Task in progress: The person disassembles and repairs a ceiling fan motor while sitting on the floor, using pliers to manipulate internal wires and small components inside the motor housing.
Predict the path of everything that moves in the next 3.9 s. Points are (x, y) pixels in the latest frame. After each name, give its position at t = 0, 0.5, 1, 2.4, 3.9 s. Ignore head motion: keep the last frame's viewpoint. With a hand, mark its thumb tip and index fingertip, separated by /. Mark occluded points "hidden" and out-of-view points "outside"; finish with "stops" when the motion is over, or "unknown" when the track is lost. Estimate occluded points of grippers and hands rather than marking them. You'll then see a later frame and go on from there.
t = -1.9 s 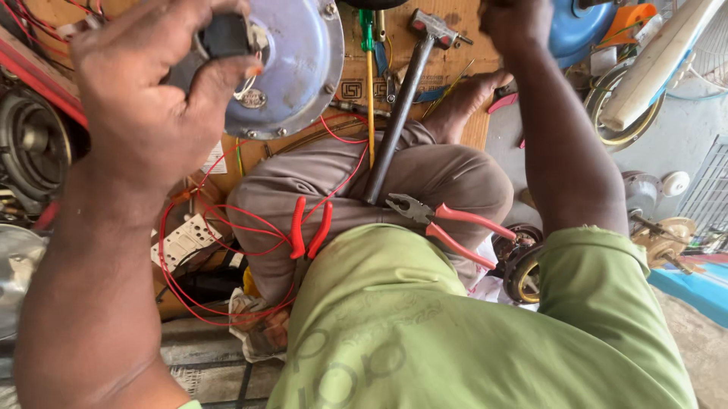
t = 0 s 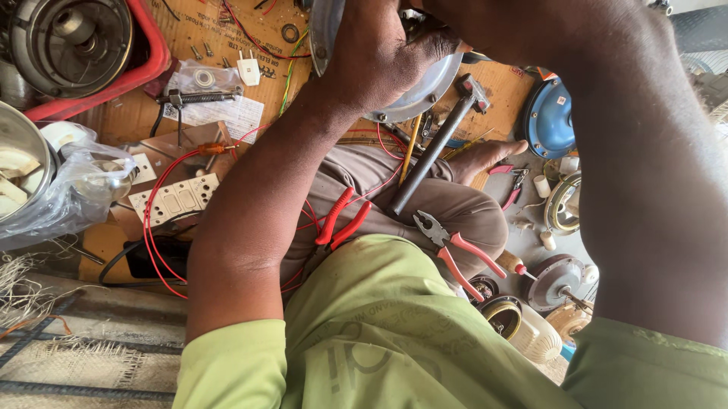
black rubber roller with metal shackle: (416, 16) (414, 17) (452, 4) (430, 16) (390, 18)
left hand: (468, 40)/(455, 17) (467, 46)/(460, 9) (461, 39)/outside (410, 17)/(405, 21) (407, 53)/(383, 2)

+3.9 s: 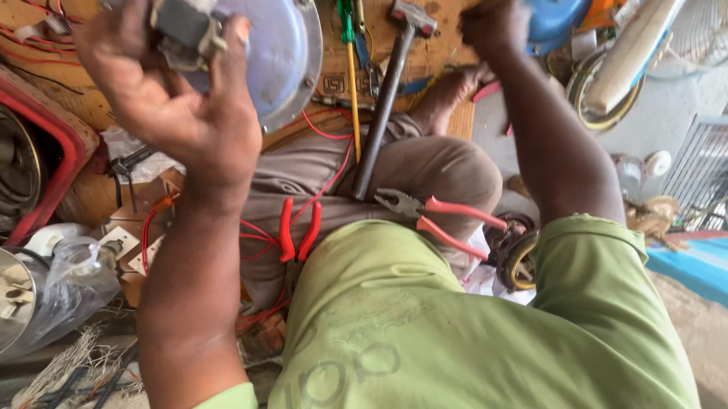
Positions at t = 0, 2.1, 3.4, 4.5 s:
black rubber roller with metal shackle: (185, 27) (223, 32) (239, 3) outside
left hand: (240, 48)/(157, 18) outside/(198, 5) unknown
right hand: (450, 14)/(460, 8) outside outside/(282, 3) outside

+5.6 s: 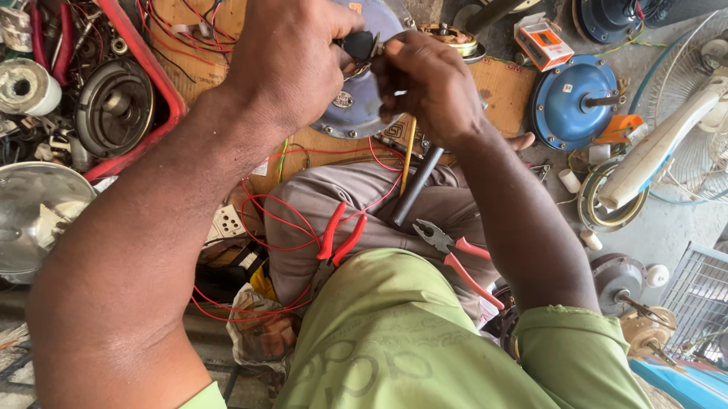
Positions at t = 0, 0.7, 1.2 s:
left hand: (347, 55)/(360, 37) (343, 53)/(356, 37) (336, 45)/(358, 25)
right hand: (393, 50)/(383, 57) (403, 31)/(393, 53) (388, 37)/(383, 50)

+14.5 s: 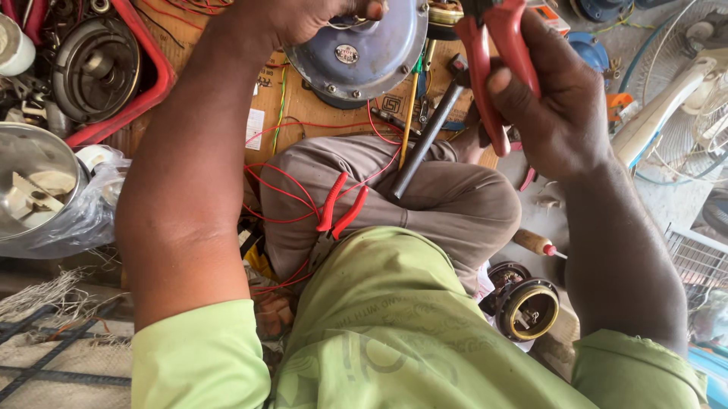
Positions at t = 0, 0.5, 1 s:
black rubber roller with metal shackle: (350, 14) (358, 10) (367, 7)
combination pliers with pink-red handles: (496, 48) (450, 29) (477, 81)
right hand: (503, 79)/(505, 16) (439, 50)/outside (468, 154)/(462, 148)

